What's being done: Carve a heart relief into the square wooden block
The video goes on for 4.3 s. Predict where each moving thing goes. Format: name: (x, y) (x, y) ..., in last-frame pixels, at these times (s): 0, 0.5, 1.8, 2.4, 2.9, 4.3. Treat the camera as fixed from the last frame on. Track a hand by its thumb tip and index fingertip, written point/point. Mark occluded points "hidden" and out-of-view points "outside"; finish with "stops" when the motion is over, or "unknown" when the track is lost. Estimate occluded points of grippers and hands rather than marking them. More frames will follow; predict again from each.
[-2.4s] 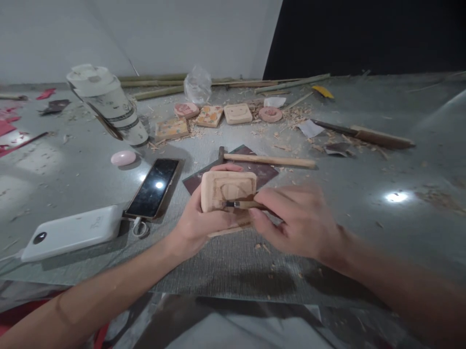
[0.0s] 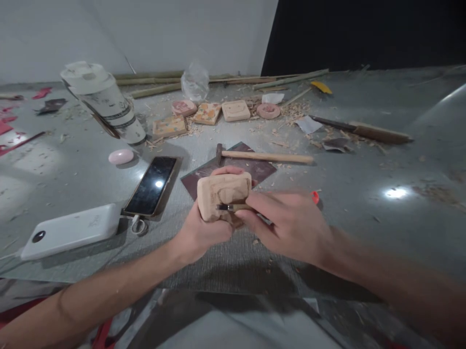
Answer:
left hand: (242, 232)/(238, 176) (241, 235)/(238, 177) (242, 230)/(242, 183) (237, 237)/(249, 182) (235, 225)/(241, 171) (231, 231)/(242, 172)
right hand: (241, 209)/(254, 220) (239, 211)/(254, 220) (239, 211)/(257, 218) (234, 211)/(268, 227) (245, 200)/(261, 217) (245, 204)/(265, 218)

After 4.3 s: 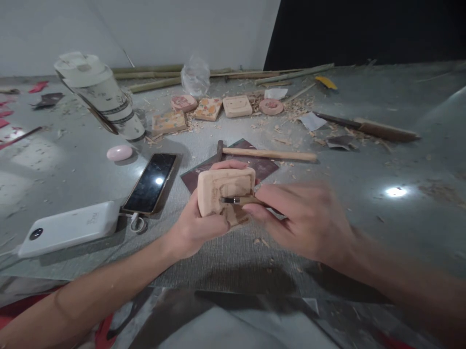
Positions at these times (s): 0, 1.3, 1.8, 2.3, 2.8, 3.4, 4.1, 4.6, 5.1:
square wooden block with heart relief: (226, 195) (222, 191) (232, 194) (216, 211) (220, 208) (224, 205) (226, 207) (233, 208) (229, 210)
small wood-handled carving chisel: (248, 201) (239, 205) (276, 161) (295, 167) stops
crumpled piece of sandpaper: (342, 142) (342, 142) (342, 142) (342, 142) (341, 131) (285, 159) (251, 178) (233, 188) (229, 193)
left hand: (233, 231)/(245, 170) (240, 221)/(238, 170) (229, 176)/(229, 178) (221, 193)/(217, 200) unknown
right hand: (248, 203)/(268, 217) (233, 203)/(265, 225) (282, 156)/(287, 165) (337, 129)/(332, 129) (325, 137)/(323, 137) (280, 171)/(296, 171) unknown

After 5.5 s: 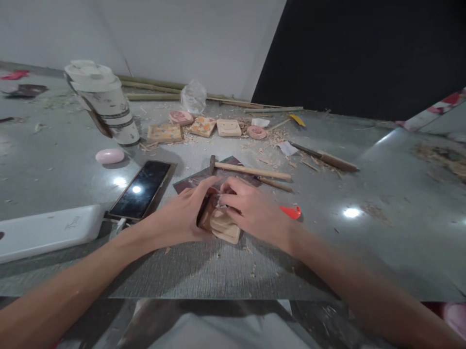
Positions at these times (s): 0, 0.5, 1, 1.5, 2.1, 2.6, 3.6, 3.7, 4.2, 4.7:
square wooden block with heart relief: (220, 219) (221, 220) (216, 218) (222, 220) (219, 223) (225, 222) (222, 222) (217, 226) (220, 220) (235, 217)
crumpled piece of sandpaper: (221, 203) (221, 202) (218, 205) (218, 206) (220, 213) (220, 205) (222, 202) (222, 202) (223, 206) (246, 197)
left hand: (214, 234)/(221, 181) (212, 233)/(222, 183) (216, 235)/(225, 180) (218, 239)/(224, 179) (220, 244)/(227, 180) (220, 244)/(223, 176) (224, 249)/(230, 176) (223, 249)/(230, 176) (228, 240)/(225, 177) (225, 237)/(237, 186)
right hand: (227, 204)/(224, 215) (225, 202)/(223, 212) (227, 209)/(224, 219) (225, 209)/(220, 217) (223, 215)/(221, 225) (226, 203)/(216, 204) (228, 209)/(216, 211) (228, 211)/(216, 214) (226, 206)/(221, 213) (236, 200)/(235, 204)

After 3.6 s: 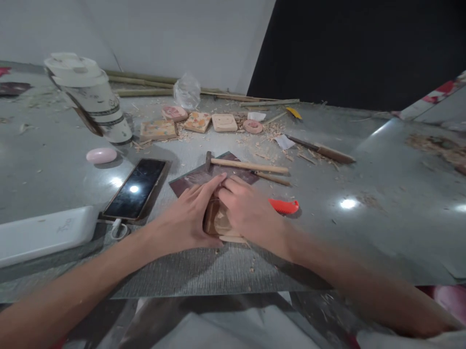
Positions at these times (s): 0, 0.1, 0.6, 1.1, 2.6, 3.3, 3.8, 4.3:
square wooden block with heart relief: (220, 219) (215, 223) (217, 218) (233, 214) (215, 215) (212, 218) (215, 215) (209, 215)
crumpled piece of sandpaper: (219, 199) (219, 199) (220, 203) (243, 194) (217, 212) stops
left hand: (223, 246)/(226, 173) (221, 246)/(226, 172) (226, 237)/(222, 174) (223, 234)/(234, 182) (215, 233)/(225, 183) (215, 229)/(229, 183) (214, 230)/(226, 184) (216, 227)/(229, 182)
right hand: (226, 206)/(214, 209) (225, 208)/(214, 211) (224, 204)/(218, 210) (233, 196)/(232, 201) (226, 220)/(216, 237) (229, 218)/(221, 236) (228, 221)/(221, 239) (225, 220)/(219, 235)

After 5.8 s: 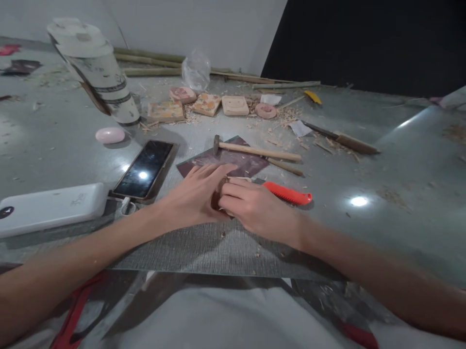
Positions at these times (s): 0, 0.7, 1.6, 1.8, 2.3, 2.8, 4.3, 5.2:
square wooden block with heart relief: (218, 199) (223, 197) (217, 197) (222, 196) (221, 196) (217, 197) (217, 196) (233, 192)
crumpled piece of sandpaper: (226, 196) (227, 196) (226, 198) (226, 198) (223, 198) hidden hidden (272, 166)
left hand: (226, 213)/(238, 170) (224, 211)/(234, 171) (226, 212)/(235, 171) (226, 213)/(235, 171) (225, 214)/(233, 171) (225, 213)/(232, 173) (223, 211)/(232, 172) (226, 214)/(234, 155)
right hand: (234, 201)/(228, 215) (234, 203)/(228, 219) (233, 201)/(229, 217) (235, 201)/(227, 217) (235, 201)/(228, 218) (235, 199)/(228, 216) (230, 197)/(226, 214) (262, 164)/(260, 166)

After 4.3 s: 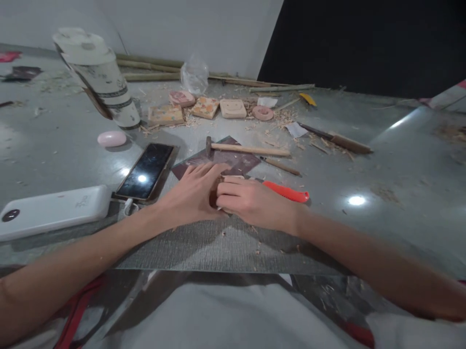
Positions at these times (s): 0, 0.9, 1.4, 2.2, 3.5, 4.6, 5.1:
square wooden block with heart relief: (217, 196) (233, 191) (232, 190) (233, 192) (234, 198) (233, 210) (233, 210)
crumpled piece of sandpaper: hidden (270, 166) (270, 169) (270, 167) (263, 170) (254, 170) (255, 168)
left hand: (223, 211)/(231, 173) (227, 213)/(234, 156) (225, 211)/(235, 158) (225, 216)/(235, 159) (227, 220)/(239, 165) (220, 227)/(233, 160) (217, 228)/(241, 166)
right hand: (230, 197)/(226, 214) (260, 164)/(258, 166) (259, 165)/(257, 169) (259, 165)/(258, 168) (260, 163)/(255, 158) (250, 178)/(247, 173) (250, 175)/(251, 174)

